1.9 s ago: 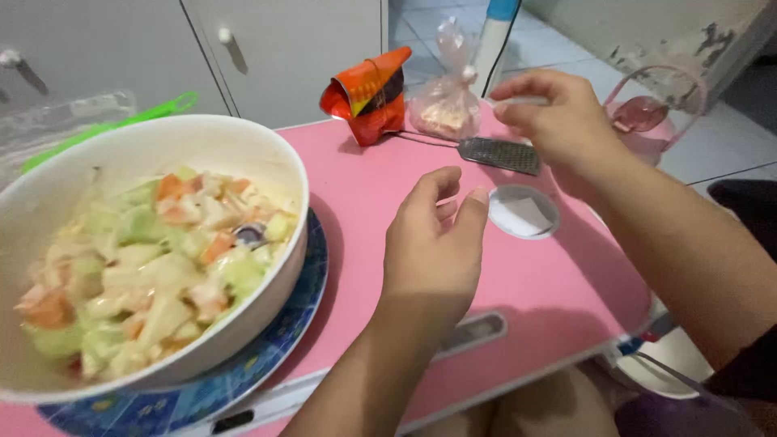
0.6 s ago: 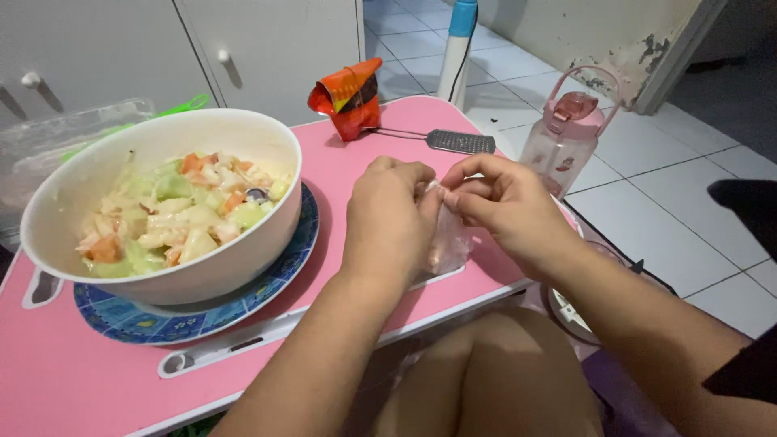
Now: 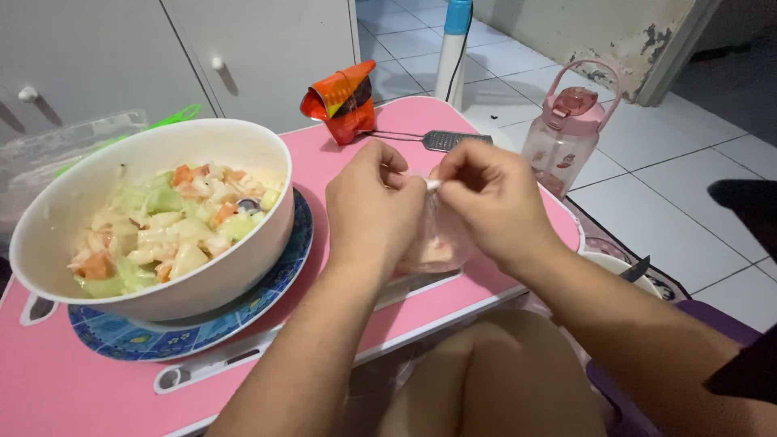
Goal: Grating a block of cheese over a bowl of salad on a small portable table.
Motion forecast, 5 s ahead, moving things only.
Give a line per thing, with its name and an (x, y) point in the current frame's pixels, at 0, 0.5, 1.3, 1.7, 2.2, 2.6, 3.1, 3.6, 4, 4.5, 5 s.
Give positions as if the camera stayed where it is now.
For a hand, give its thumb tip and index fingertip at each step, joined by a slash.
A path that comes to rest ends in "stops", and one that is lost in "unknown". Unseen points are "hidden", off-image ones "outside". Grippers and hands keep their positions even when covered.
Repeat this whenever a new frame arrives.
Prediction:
thin translucent plastic bag: (437, 233) (437, 222) (436, 202) (436, 204) (438, 213) (435, 211) (449, 194) (454, 217) (468, 199) (458, 196) (439, 209)
cheese block in clear wrapper: (437, 252) (438, 240) (433, 241) (433, 235) (437, 256) (433, 242) (446, 227) (447, 245) (473, 228) (462, 241) (430, 263)
left hand: (412, 181)/(399, 171) (410, 181)/(392, 166) (425, 186)/(419, 177) (421, 174)/(422, 124) (419, 174)/(425, 107) (419, 161)/(419, 155) (378, 128)/(384, 125) (439, 176)/(421, 167) (453, 170)/(443, 168) (438, 151)/(431, 141) (435, 164)/(423, 136)
right hand: (441, 188)/(443, 183) (450, 175)/(450, 172) (482, 109)/(471, 59) (441, 185)/(447, 134) (433, 185)/(431, 172) (435, 185)/(431, 167) (467, 150)/(466, 134) (457, 176)/(455, 165) (483, 134)/(473, 128) (461, 153)/(449, 142) (456, 164)/(430, 131)

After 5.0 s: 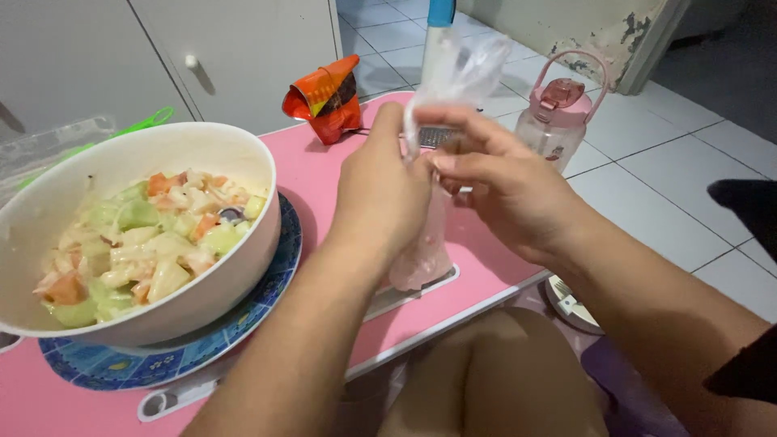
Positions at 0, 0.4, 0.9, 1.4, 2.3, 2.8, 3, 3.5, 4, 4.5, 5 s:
thin translucent plastic bag: (431, 206) (418, 219) (443, 204) (434, 193) (440, 133) (455, 158) (436, 187) (416, 185) (427, 201) (397, 222) (433, 217)
cheese block in clear wrapper: (425, 263) (425, 251) (444, 244) (439, 249) (431, 232) (428, 242) (429, 238) (430, 237) (411, 227) (412, 224) (502, 107)
left hand: (426, 160)/(411, 131) (396, 167)/(393, 65) (404, 162)/(414, 137) (427, 146)/(347, 54) (383, 106)/(340, 46) (361, 129)/(367, 95) (322, 115)/(377, 135) (353, 173)/(379, 163) (390, 257)/(363, 189) (383, 249)/(356, 197) (373, 235)/(351, 178)
right hand: (447, 160)/(419, 125) (413, 194)/(394, 115) (443, 159)/(439, 136) (437, 163)/(440, 139) (475, 94)/(460, 84) (460, 124)/(444, 108) (485, 153)/(480, 146) (457, 188)/(445, 179) (470, 218)/(441, 161) (417, 255)/(418, 205) (530, 105)/(486, 83)

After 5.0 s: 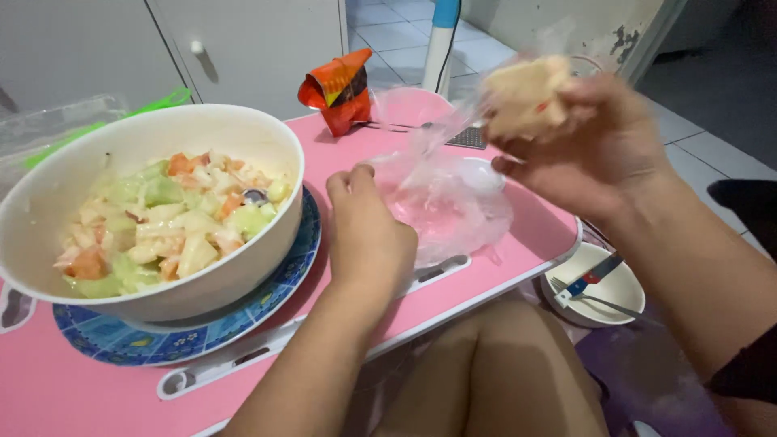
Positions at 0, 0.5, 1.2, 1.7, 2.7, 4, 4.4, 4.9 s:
thin translucent plastic bag: (443, 209) outside outside (309, 407) stops
cheese block in clear wrapper: (528, 97) (482, 342) outside (139, 163) outside outside outside outside
left hand: (387, 224)/(366, 167) (428, 393)/(430, 372) outside unknown
right hand: (561, 94)/(508, 75) (532, 326)/(453, 309) outside (183, 47)/(66, 118) outside outside outside outside

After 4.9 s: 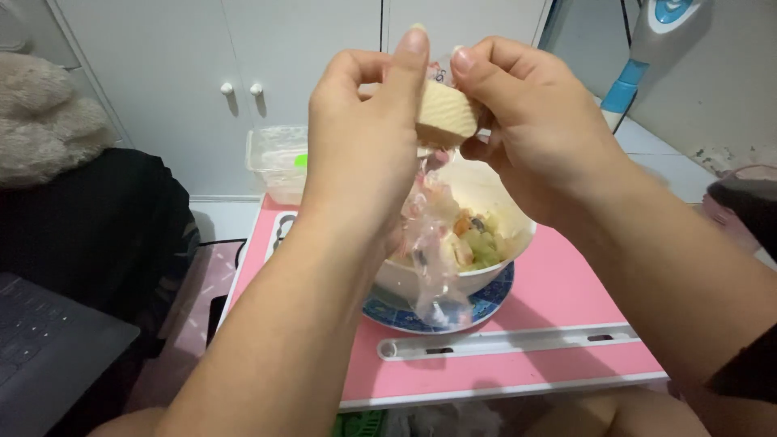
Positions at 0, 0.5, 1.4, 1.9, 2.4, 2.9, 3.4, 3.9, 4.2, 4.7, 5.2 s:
cheese block in clear wrapper: (444, 115) (426, 127) (442, 113) (395, 117) (447, 81) (421, 86) (563, 155) (759, 226) (772, 269) (773, 275) (761, 284)
metal hand grater: (642, 219) (642, 219) (642, 219) (642, 219) (642, 219) (642, 219) (642, 219) (642, 219) (636, 219) (669, 243) (656, 251)
left hand: (417, 33)/(413, 74) (373, 60)/(390, 93) (380, 134)/(388, 122) (347, 126)/(371, 121) (448, 91)/(437, 112) (434, 108)/(424, 125) (480, 90)/(483, 113) (611, 206)/(600, 199) (591, 227)/(588, 210) (610, 265)/(608, 254) (600, 268)/(572, 251)
right hand: (464, 54)/(461, 86) (461, 82)/(449, 114) (456, 146)/(436, 149) (408, 149)/(388, 117) (469, 94)/(452, 100) (456, 83)/(422, 108) (579, 134)/(524, 159) outside/(725, 221) outside/(747, 273) outside/(738, 278) outside/(730, 285)

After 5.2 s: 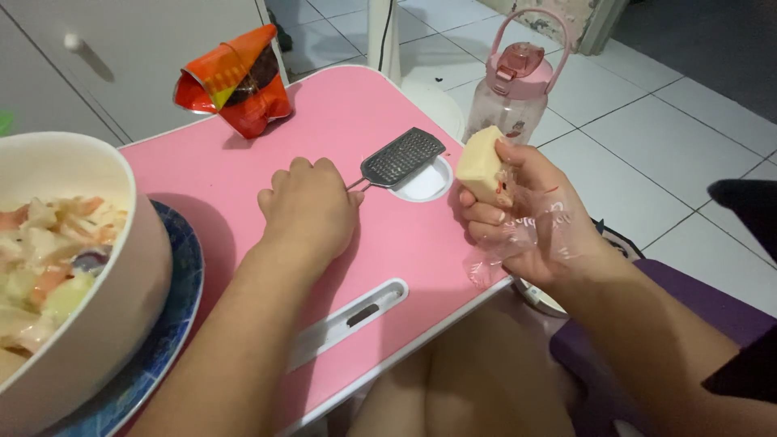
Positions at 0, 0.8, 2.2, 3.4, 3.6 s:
cheese block in clear wrapper: (486, 166) (450, 189) (261, 303) stops
metal hand grater: (401, 158) (238, 76) outside outside outside
left hand: (358, 200)/(329, 189) (281, 156)/(258, 153) outside outside outside
right hand: (503, 140)/(469, 175) (499, 141)/(482, 196) (348, 218)/(358, 207) (112, 50)/(116, 53) outside

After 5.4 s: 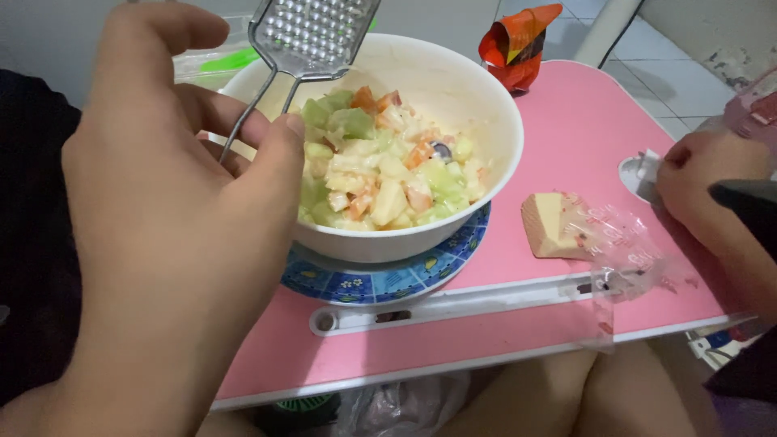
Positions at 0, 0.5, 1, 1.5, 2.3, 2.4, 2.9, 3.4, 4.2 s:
metal hand grater: (310, 34) (309, 42) (324, 44) (322, 34) (325, 30) (326, 32) (326, 27) (322, 21) outside
small folded white tissue: hidden (625, 172) (623, 180) (619, 146) (576, 169) (580, 175) hidden hidden hidden
left hand: (277, 123)/(206, 33) (282, 133)/(213, 44) (292, 138)/(224, 49) (292, 125)/(220, 33) (290, 137)/(221, 41) (289, 137)/(222, 42) (292, 137)/(220, 40) (283, 138)/(209, 49) (667, 185)/(652, 13)

